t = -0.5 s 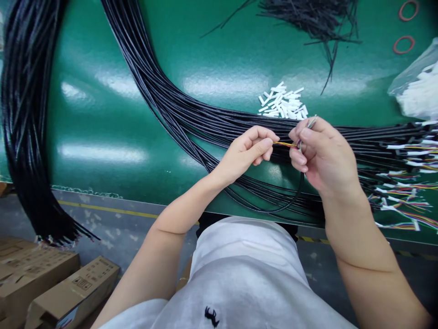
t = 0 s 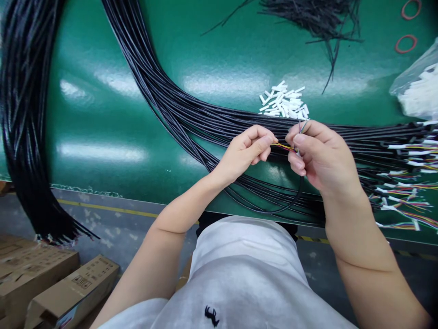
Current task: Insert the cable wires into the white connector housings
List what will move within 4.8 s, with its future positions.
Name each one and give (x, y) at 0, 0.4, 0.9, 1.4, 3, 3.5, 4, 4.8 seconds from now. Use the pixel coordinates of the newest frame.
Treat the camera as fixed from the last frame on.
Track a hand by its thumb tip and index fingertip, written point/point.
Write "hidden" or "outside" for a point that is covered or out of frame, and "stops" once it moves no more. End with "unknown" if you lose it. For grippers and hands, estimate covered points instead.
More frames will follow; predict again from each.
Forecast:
black cable with colored wires: (300, 187) (294, 189) (288, 192) (290, 192) (285, 188) (291, 187) (291, 189) (295, 189)
left hand: (283, 132)/(274, 144) (275, 124)/(268, 141) (282, 134)/(272, 141) (282, 128)/(268, 138) (288, 156)/(280, 136) (288, 165)/(280, 143) (289, 161)/(277, 155) (280, 143)/(270, 144)
right hand: (286, 138)/(291, 137) (301, 134)/(298, 151) (272, 152)/(273, 149) (283, 139)/(282, 141) (278, 146)/(282, 147) unknown

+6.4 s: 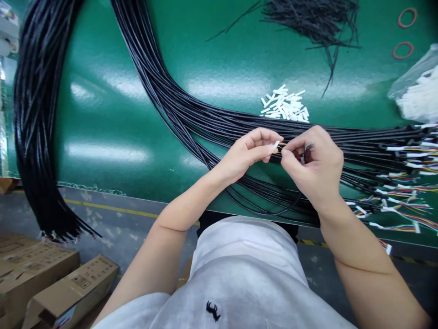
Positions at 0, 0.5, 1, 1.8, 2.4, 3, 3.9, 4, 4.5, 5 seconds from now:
black cable with colored wires: (298, 196) (300, 196) (299, 197) (299, 197) (299, 197) (299, 196) (298, 187) stops
white connector housing: (276, 144) (277, 144) (276, 147) (274, 141) (275, 144) (277, 146) (267, 142) (267, 143) (264, 142) (264, 141)
left hand: (286, 146)/(280, 141) (284, 146)/(278, 141) (286, 152)/(278, 145) (280, 144)/(279, 135) (283, 145)/(278, 141) (287, 150)/(278, 143) (276, 145)/(275, 139) (272, 144)/(273, 139) (268, 144)/(268, 138) (268, 145)/(268, 138)
right hand: (287, 152)/(288, 158) (285, 151)/(286, 157) (285, 151)/(284, 158) (282, 151)/(282, 157) (288, 149)/(286, 154) (287, 148)/(285, 155) (283, 142)/(286, 142) (288, 136)/(289, 141) (293, 133)/(289, 135) (283, 140)/(286, 142)

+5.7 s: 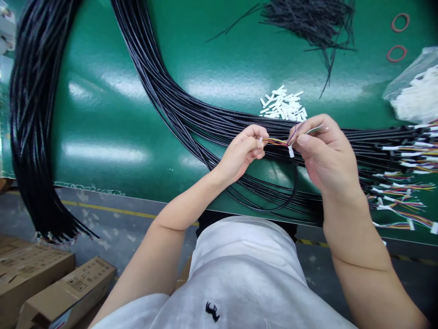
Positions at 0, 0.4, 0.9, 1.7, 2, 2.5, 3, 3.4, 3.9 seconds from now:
black cable with colored wires: (295, 185) (293, 188) (281, 191) (284, 190) (285, 191) (293, 190) (297, 188) (293, 189) (291, 193)
white connector housing: (261, 141) (265, 142) (266, 142) (277, 132) (285, 136) (298, 128) (278, 129) (275, 131) (272, 132)
left hand: (266, 144)/(265, 138) (271, 144)/(268, 140) (273, 139)/(270, 139) (287, 154)/(285, 126) (281, 162)/(279, 136) (287, 164)/(278, 161) (285, 141)/(274, 145) (281, 137)/(268, 140) (281, 140)/(260, 140)
right hand: (293, 137)/(300, 138) (288, 142)/(288, 143) (274, 151)/(278, 153) (272, 151)/(281, 146) (275, 143)/(281, 145) (287, 134)/(293, 134) (281, 148)/(280, 146) (274, 152)/(277, 151) (272, 156)/(267, 139)

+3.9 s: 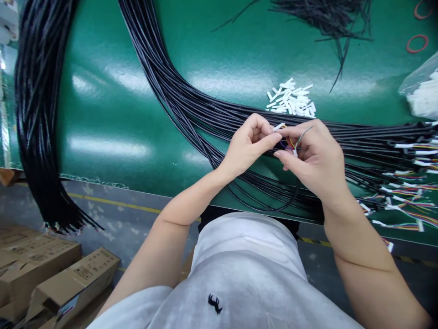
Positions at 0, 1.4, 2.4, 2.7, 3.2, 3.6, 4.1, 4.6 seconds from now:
black cable with colored wires: (296, 190) (306, 193) (301, 193) (301, 194) (304, 189) (304, 191) (302, 195) (300, 194)
white connector housing: (279, 127) (291, 132) (282, 140) stops
left hand: (288, 135)/(266, 135) (288, 129)/(287, 124) (290, 141)/(289, 136) (293, 144)/(288, 137) (288, 137)/(286, 131) (289, 138)/(286, 133) stops
right hand: (278, 152)/(274, 134) (291, 146)/(292, 149) (294, 143)/(292, 149) (291, 144)/(288, 148) (296, 140)/(291, 144) (291, 143)/(290, 147) (294, 144)/(293, 150) (295, 141)/(289, 146)

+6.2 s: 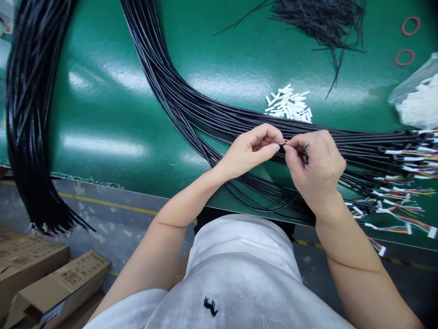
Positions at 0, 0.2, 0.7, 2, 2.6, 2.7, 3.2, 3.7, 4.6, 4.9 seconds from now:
black cable with colored wires: (297, 197) (297, 197) (297, 198) (297, 198) (298, 198) (298, 198) (299, 185) (298, 195) (301, 188) (299, 189)
left hand: (290, 144)/(280, 146) (293, 146)/(279, 148) (289, 148)/(287, 140) (287, 161)/(283, 147) (289, 159)/(286, 149) (289, 157)/(285, 149) (285, 141)/(280, 144) (290, 144)/(276, 149) (289, 143)/(283, 146) (292, 157)/(288, 151)
right hand: (290, 144)/(285, 148) (290, 146)/(285, 150) (292, 150)/(288, 155) (289, 153)/(284, 157) (289, 154)/(285, 158) (287, 154)/(286, 157) (287, 148)/(288, 150) (283, 154)/(284, 153) (287, 148)/(292, 156) (284, 151)/(291, 158)

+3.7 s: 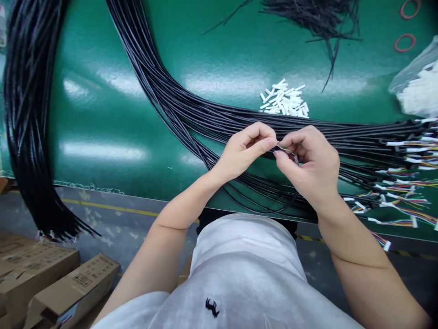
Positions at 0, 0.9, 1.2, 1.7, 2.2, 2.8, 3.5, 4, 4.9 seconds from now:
left hand: (284, 142)/(271, 147) (284, 141)/(279, 144) (287, 155)/(283, 148) (287, 161)/(285, 153) (283, 154)/(285, 150) (282, 144)/(273, 145) (284, 147)/(279, 137) (284, 147)/(279, 137) (286, 153)/(278, 141)
right hand: (279, 152)/(280, 151) (283, 146)/(288, 154) (280, 149)/(287, 155) (281, 151)/(284, 155) (283, 150)/(290, 158) (279, 155)/(285, 146) (286, 150)/(286, 155) stops

